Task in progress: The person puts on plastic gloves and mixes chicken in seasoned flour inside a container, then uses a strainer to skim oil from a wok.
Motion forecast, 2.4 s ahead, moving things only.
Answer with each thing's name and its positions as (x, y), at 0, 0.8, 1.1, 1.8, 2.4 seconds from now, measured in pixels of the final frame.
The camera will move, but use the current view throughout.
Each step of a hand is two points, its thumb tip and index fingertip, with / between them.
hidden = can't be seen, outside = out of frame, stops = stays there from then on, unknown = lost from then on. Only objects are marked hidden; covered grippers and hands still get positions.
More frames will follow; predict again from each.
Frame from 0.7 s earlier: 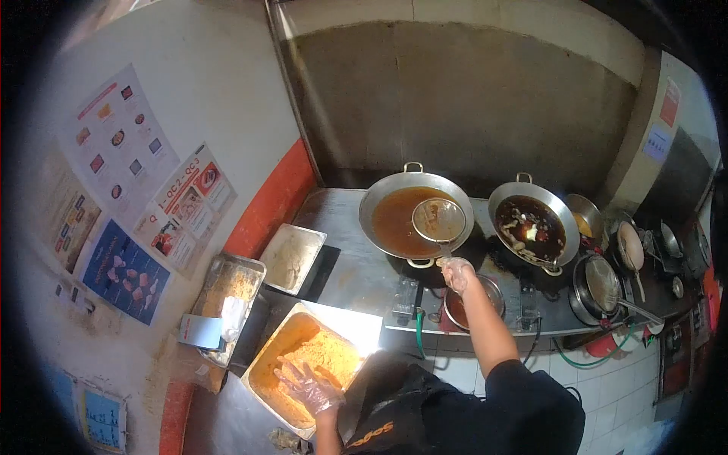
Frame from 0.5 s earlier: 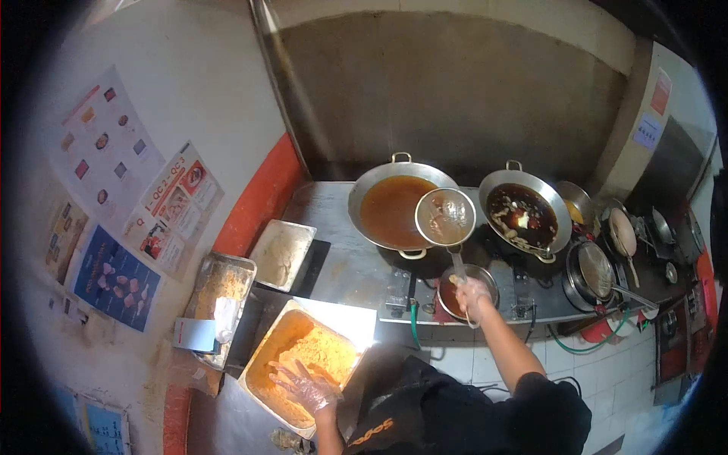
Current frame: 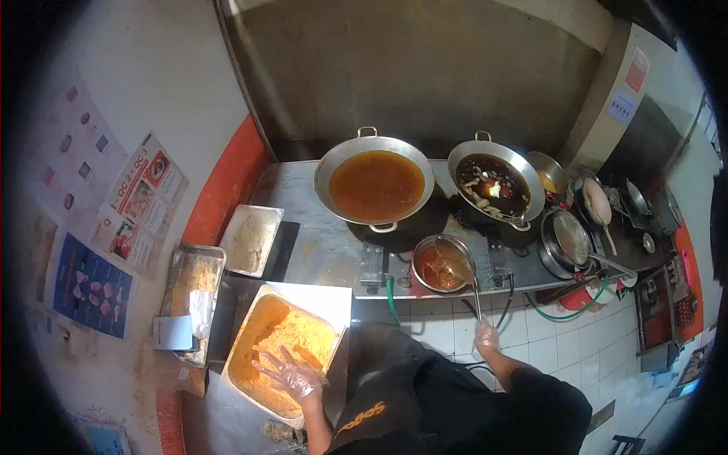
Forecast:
long-handled mesh strainer: (454, 263) (456, 256) (457, 257) (442, 253) (436, 255)
right hand: (480, 323)/(482, 324) (473, 317)/(474, 322) (465, 316)/(464, 319) (447, 304)/(444, 312) (468, 280)/(467, 284)

